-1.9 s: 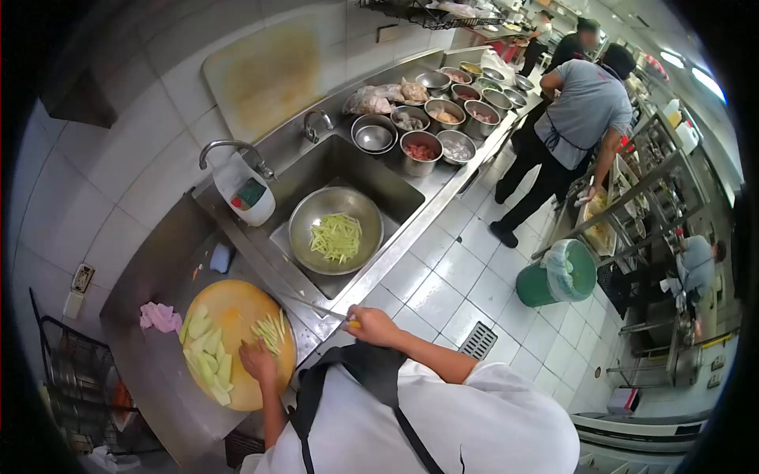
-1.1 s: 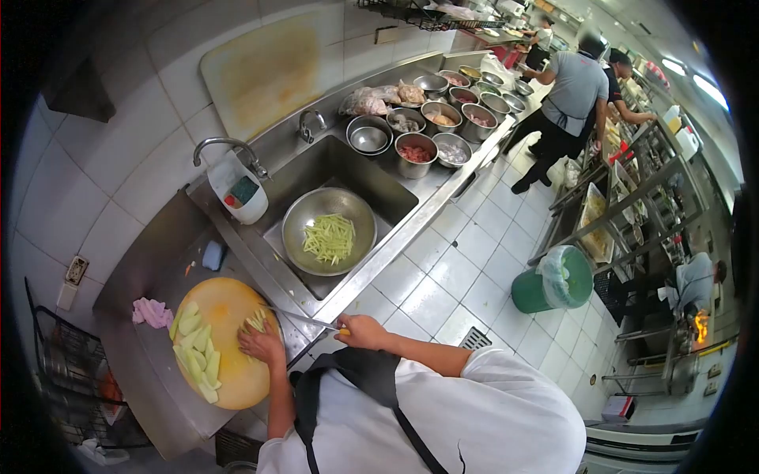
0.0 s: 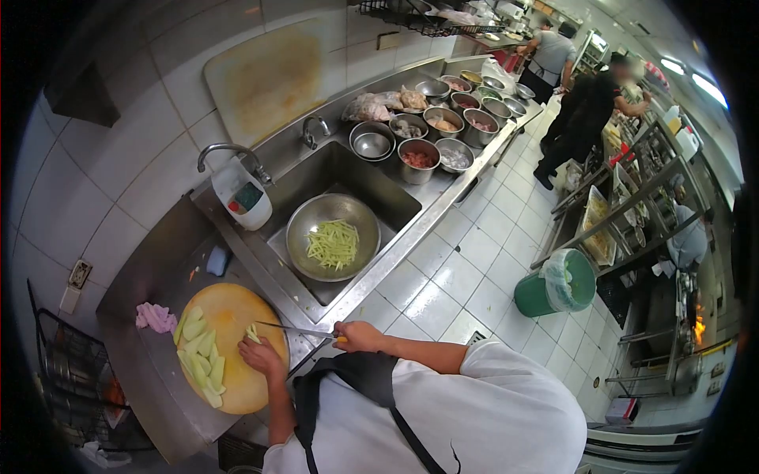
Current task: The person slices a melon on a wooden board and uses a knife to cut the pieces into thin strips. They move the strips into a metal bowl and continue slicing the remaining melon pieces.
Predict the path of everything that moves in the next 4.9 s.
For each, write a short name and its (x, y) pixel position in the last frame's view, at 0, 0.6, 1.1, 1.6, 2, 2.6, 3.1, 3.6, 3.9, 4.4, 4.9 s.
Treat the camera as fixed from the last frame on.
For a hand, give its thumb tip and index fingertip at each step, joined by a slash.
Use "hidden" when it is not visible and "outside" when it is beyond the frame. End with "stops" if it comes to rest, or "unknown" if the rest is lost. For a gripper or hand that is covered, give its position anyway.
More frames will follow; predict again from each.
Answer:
knife with yellow handle: (302, 331) (314, 323) (341, 323) (366, 283) (373, 289) (273, 325) (282, 343) (278, 353) (269, 349) (282, 354) (283, 354)
handful of thin melon strips: (253, 334) (246, 331) (220, 340) (291, 219) hidden hidden hidden hidden hidden hidden hidden
small bunch of thin melon strips: hidden hidden (241, 335) (241, 335) (237, 338) (232, 343) (227, 347) stops
left hand: (260, 337)/(249, 339) (250, 339)/(239, 333) (226, 344)/(216, 338) (296, 217)/(283, 219) (244, 276)/(243, 274) (259, 342)/(243, 332) (253, 350)/(245, 341) (257, 345)/(249, 337) (254, 342)/(247, 336) (259, 345)/(253, 343) (255, 343)/(245, 341)
right hand: (335, 346)/(338, 333) (341, 341)/(344, 329) (350, 336)/(356, 325) (380, 318)/(386, 316) (386, 323)/(392, 320) (302, 336)/(306, 329) (302, 357)/(311, 358) (297, 363)/(304, 363) (289, 362)/(296, 363) (302, 363)/(307, 361) (303, 362)/(308, 361)

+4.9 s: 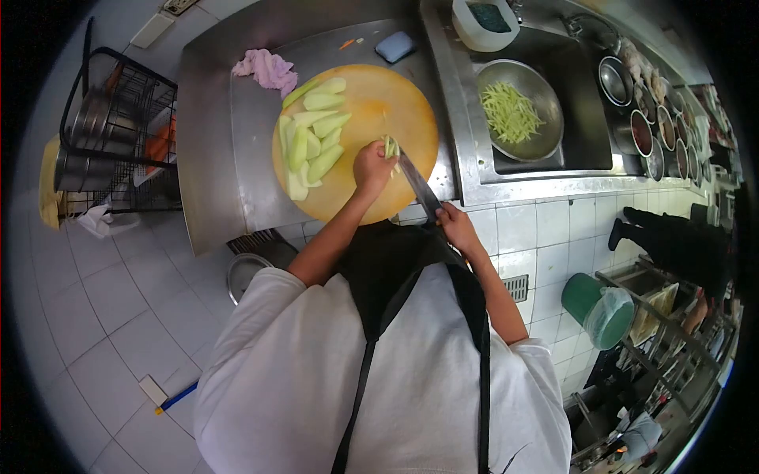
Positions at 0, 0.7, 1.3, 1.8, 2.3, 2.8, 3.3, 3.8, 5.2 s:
knife with yellow handle: (420, 187) (443, 187) (550, 163) (526, 158) (440, 159) (431, 182) (423, 186) (421, 186) (416, 177)
small bunch of thin melon strips: (391, 149) (426, 129) hidden hidden hidden hidden hidden hidden hidden
pale green melon piece: (325, 162) (325, 162) (325, 162) (325, 162) (339, 148) (400, 148) (408, 145) (413, 147) (402, 144)
left hand: (395, 157)/(384, 147) (426, 132)/(419, 120) (460, 125)/(459, 116) (327, 173)/(321, 164) (341, 164)/(336, 152) (395, 150)/(405, 134) (407, 142)/(401, 124) (414, 144)/(407, 125) (402, 143)/(397, 131)
right hand: (439, 210)/(439, 211) (455, 208)/(453, 216) (548, 173)/(546, 176) (526, 176)/(524, 175) (451, 204)/(455, 194) (440, 228)/(449, 218) (424, 227)/(432, 226) (419, 226)/(428, 227) (416, 218)/(425, 216)

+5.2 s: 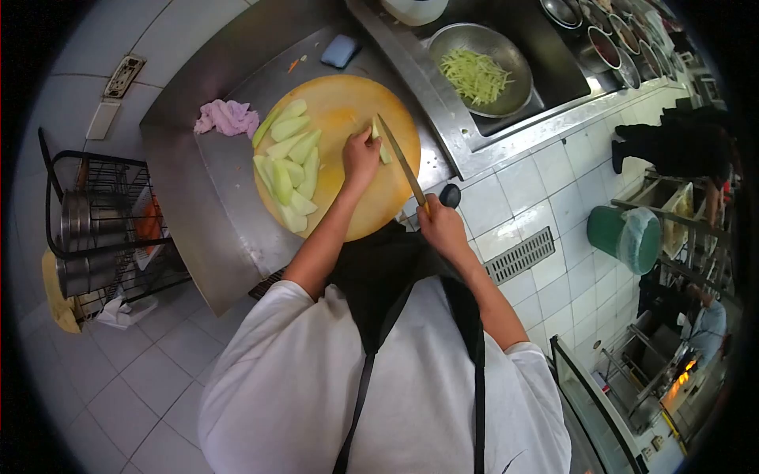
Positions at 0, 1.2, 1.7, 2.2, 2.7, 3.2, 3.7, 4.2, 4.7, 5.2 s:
knife with yellow handle: (406, 168) (412, 162) (400, 166) (397, 167) (384, 137) (393, 155) (387, 145) (395, 157) (395, 162) (396, 163)
right hand: (420, 209)/(428, 203) (422, 205)/(429, 204) (416, 213)/(425, 209) (410, 213)/(419, 212) (396, 180)/(405, 180) (405, 199)/(413, 200) (400, 187)/(409, 185) (414, 200)/(420, 200) (414, 206)/(420, 204) (414, 208)/(422, 205)

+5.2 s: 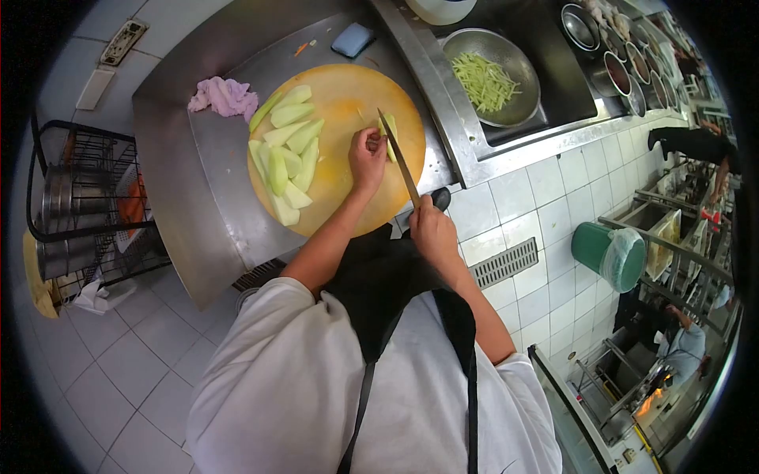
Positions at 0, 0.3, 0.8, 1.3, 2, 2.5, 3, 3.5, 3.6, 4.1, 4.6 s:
knife with yellow handle: (402, 164) (402, 164) (400, 159) (388, 140) (390, 148) (395, 145) (413, 181) (438, 174) (431, 166) (416, 160) (411, 140)
left hand: (385, 138)/(378, 131) (384, 139)/(378, 133) (383, 139)/(379, 134) (382, 141)/(377, 135) (382, 142)/(378, 136) (384, 139)/(378, 134) (396, 138)/(379, 128) (401, 138)/(381, 117) (400, 136)/(383, 117) (394, 134)/(390, 119) (389, 134)/(384, 120)
right hand: (416, 213)/(424, 209) (417, 212)/(425, 209) (414, 206)/(421, 204) (401, 184)/(408, 183) (402, 196)/(408, 194) (406, 189)/(414, 190) (426, 215)/(431, 214) (446, 217)/(453, 217) (442, 212)/(449, 213) (433, 205)/(439, 204) (427, 188)/(434, 187)

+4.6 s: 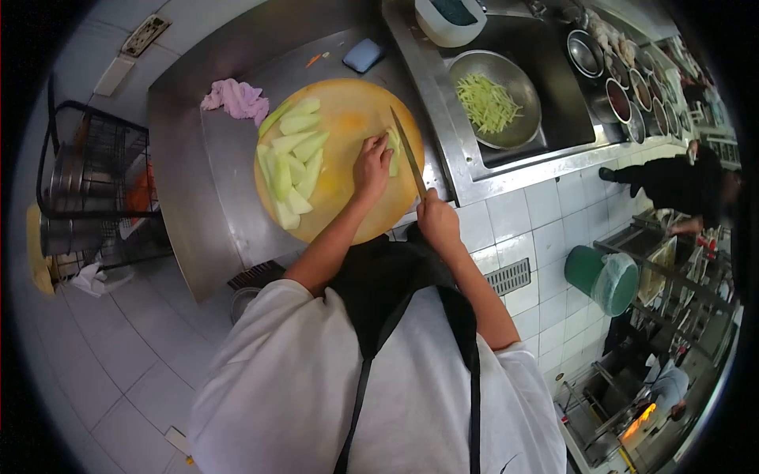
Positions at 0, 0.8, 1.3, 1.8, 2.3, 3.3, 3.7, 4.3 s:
knife with yellow handle: (410, 158) (403, 161) (406, 172) (400, 158) (404, 170) stops
left hand: (390, 150)/(387, 136) (391, 150)/(388, 135) (387, 152)/(382, 139) (388, 151)/(385, 138) (386, 156)/(382, 143) (387, 158)/(382, 152) stops

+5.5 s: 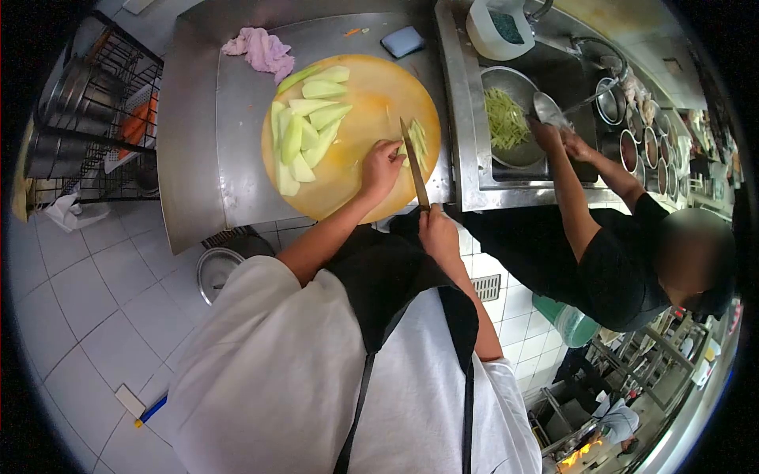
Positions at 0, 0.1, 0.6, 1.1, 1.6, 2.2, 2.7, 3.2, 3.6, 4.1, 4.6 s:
knife with yellow handle: (415, 169) (414, 172) (412, 166) (414, 154) (411, 170) (412, 147) (408, 169) (401, 153) (410, 160) (430, 172) (503, 173)
pale green melon piece: (414, 143) (415, 143) (414, 140) (414, 141) (414, 141) (414, 141) (414, 143) (413, 142) (413, 143) (413, 141) (505, 128)
left hand: (403, 156)/(400, 144) (403, 157)/(401, 144) (403, 156)/(400, 144) (402, 157)/(398, 148) (400, 156)/(397, 149) (397, 156)/(395, 148) (398, 156)/(395, 150) (397, 158)/(394, 154) (390, 153)/(388, 142) (405, 163)/(427, 149) (491, 138)/(513, 146)
right hand: (424, 212)/(431, 215) (423, 216)/(430, 219) (418, 208)/(425, 211) (419, 195)/(426, 198) (418, 213)/(424, 217) (416, 187)/(423, 190) (416, 212)/(422, 214) (409, 198)/(416, 199) (419, 204)/(431, 205) (435, 214)/(456, 208) (492, 206)/(512, 210)

